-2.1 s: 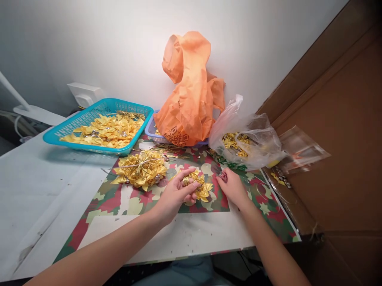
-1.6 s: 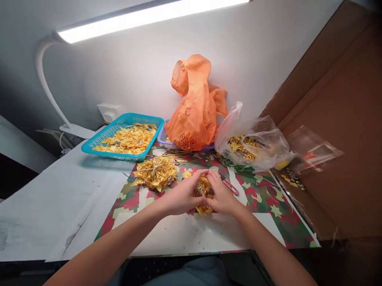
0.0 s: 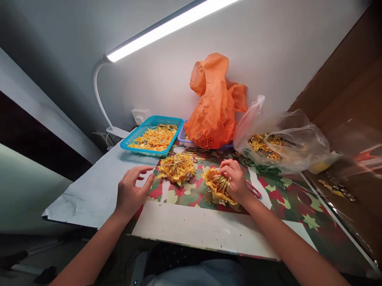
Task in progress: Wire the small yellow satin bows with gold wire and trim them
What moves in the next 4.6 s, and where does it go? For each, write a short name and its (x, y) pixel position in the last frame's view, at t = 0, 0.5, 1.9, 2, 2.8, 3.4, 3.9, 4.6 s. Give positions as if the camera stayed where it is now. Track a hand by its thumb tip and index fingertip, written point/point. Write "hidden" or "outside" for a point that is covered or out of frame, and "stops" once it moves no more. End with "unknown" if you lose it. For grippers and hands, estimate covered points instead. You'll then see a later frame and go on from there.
bunch of yellow satin bows with gold loops: (220, 187) (198, 183) (190, 182) (190, 182) (183, 182) stops
left hand: (155, 175)/(156, 171) (174, 163)/(175, 165) (173, 164)/(176, 166) (173, 163)/(175, 165) (172, 163)/(174, 166) (173, 162)/(173, 166) (172, 164)/(174, 165) (171, 163)/(171, 166)
right hand: (220, 173)/(220, 178) (190, 172)/(189, 173) (192, 172)/(179, 167) (190, 171)/(178, 166) (181, 167)/(178, 166) (177, 168)/(177, 167) stops

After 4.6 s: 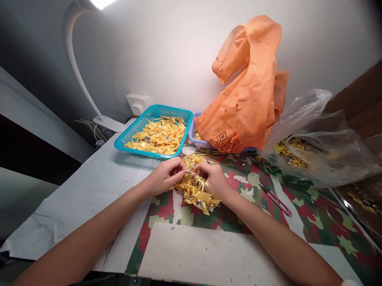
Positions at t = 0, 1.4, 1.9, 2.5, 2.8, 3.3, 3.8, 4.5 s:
bunch of yellow satin bows with gold loops: (200, 192) (206, 188) (207, 188) (208, 192) (211, 189) (217, 191) (230, 194) (242, 203)
bunch of yellow satin bows with gold loops: (189, 171) (184, 176) (184, 174) (186, 175) (186, 173) (190, 178) (193, 180) (197, 181)
left hand: (185, 171)/(184, 175) (180, 164)/(175, 171) (167, 163)/(161, 166) (178, 165)/(166, 166) (182, 161)/(169, 169) (214, 177)/(211, 175) (213, 165)/(189, 165) (218, 168)/(198, 169)
right hand: (193, 176)/(193, 177) (196, 176)/(198, 178) (197, 176)/(198, 177) (200, 177)/(201, 179) (205, 173)/(205, 175) (209, 176)/(206, 176) (220, 177)/(219, 180) (231, 185)/(243, 196)

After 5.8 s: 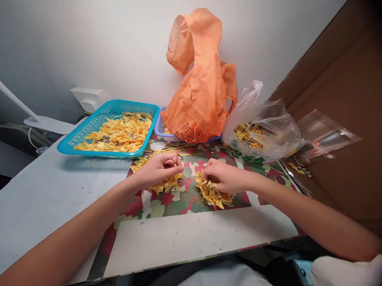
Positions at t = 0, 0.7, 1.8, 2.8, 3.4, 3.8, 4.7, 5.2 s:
bunch of yellow satin bows with gold loops: (213, 189) (213, 186) (205, 181) (205, 181) (207, 180) (202, 184) (202, 184) (196, 181)
bunch of yellow satin bows with gold loops: (159, 176) (158, 176) (161, 173) (160, 168) (165, 169) stops
left hand: (185, 167)/(166, 168) (183, 166)/(163, 166) (194, 163)/(188, 168) (195, 171)/(189, 172) (205, 176)/(199, 171) (203, 182)/(202, 170) (204, 180)/(201, 173) (203, 176)/(191, 168)
right hand: (219, 183)/(210, 185) (223, 179)/(217, 180) (205, 176)/(200, 181) (206, 171)/(201, 176) (205, 172)/(202, 172) (201, 178)/(200, 171) (202, 176)/(201, 169) (204, 178)/(203, 178)

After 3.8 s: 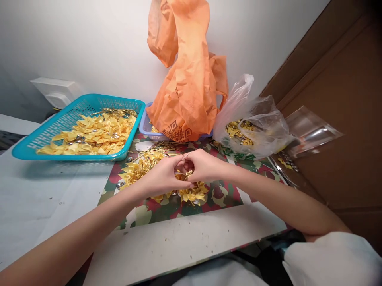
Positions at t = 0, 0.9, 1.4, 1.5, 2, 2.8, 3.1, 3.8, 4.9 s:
bunch of yellow satin bows with gold loops: (192, 187) (192, 186) (186, 183) (186, 183) (183, 182) (172, 181) (171, 181) (170, 178) (167, 153)
left hand: (193, 184)/(192, 172) (194, 182)/(191, 174) (193, 178)/(179, 170) (193, 179)/(180, 171) (189, 177)/(178, 171) (182, 173)/(175, 170) (180, 172)/(174, 169) (179, 167)/(172, 163) (120, 117)/(89, 141)
right hand: (191, 180)/(189, 172) (192, 177)/(191, 170) (194, 180)/(193, 180) (191, 180)/(191, 180) (198, 176)/(203, 183) (207, 163)/(215, 171) (201, 194)/(216, 196) (197, 156)/(211, 163) (219, 118)/(225, 128)

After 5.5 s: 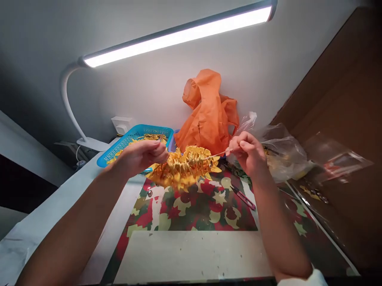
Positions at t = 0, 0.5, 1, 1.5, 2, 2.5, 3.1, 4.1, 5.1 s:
bunch of yellow satin bows with gold loops: (186, 168) (185, 179) (189, 190) (188, 188) (182, 187) (183, 186) (186, 187) (188, 186) (185, 182)
left hand: (163, 137)/(145, 149) (164, 137)/(148, 150) (201, 172)/(195, 180) (196, 161)/(188, 172) (190, 160)/(185, 172) (190, 166)/(186, 170) (189, 167)/(192, 167) (190, 168)/(192, 165) (177, 169)/(166, 174)
right hand: (235, 141)/(239, 148) (212, 150)/(214, 158) (193, 164)/(194, 171) (195, 158)/(194, 162) (182, 172)/(181, 176) (179, 174)/(181, 168) (184, 171)/(187, 174) (194, 166)/(199, 163) (196, 177)/(194, 178)

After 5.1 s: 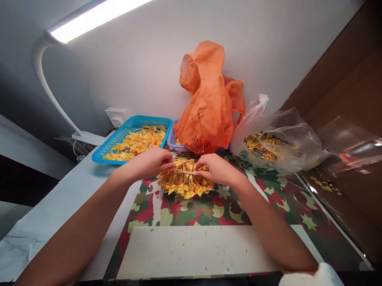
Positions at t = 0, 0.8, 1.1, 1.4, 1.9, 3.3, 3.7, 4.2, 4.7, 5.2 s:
bunch of yellow satin bows with gold loops: (185, 178) (186, 179) (187, 178) (187, 178) (184, 180) (174, 184) (178, 182) (183, 180) (187, 180) (188, 178)
single yellow satin bow with gold loop: hidden (173, 208) (173, 208) (173, 208) (173, 208) (173, 208) (173, 208) (173, 208) (171, 211) (152, 175)
left hand: (176, 165)/(164, 170) (182, 167)/(167, 167) (182, 164)/(166, 166) (180, 163)/(164, 165) (181, 162)/(167, 167) (171, 166)/(165, 171) (157, 183)/(147, 187) (149, 210)/(148, 221) (165, 221)/(161, 220) (152, 177)/(141, 178)
right hand: (198, 172)/(195, 173) (200, 174)/(199, 174) (203, 175)/(199, 173) (204, 169)/(201, 169) (181, 173)/(180, 167) (169, 171)/(167, 172) (171, 168)/(169, 169) (176, 164)/(174, 165) (172, 171)/(171, 172) (171, 171)/(170, 171)

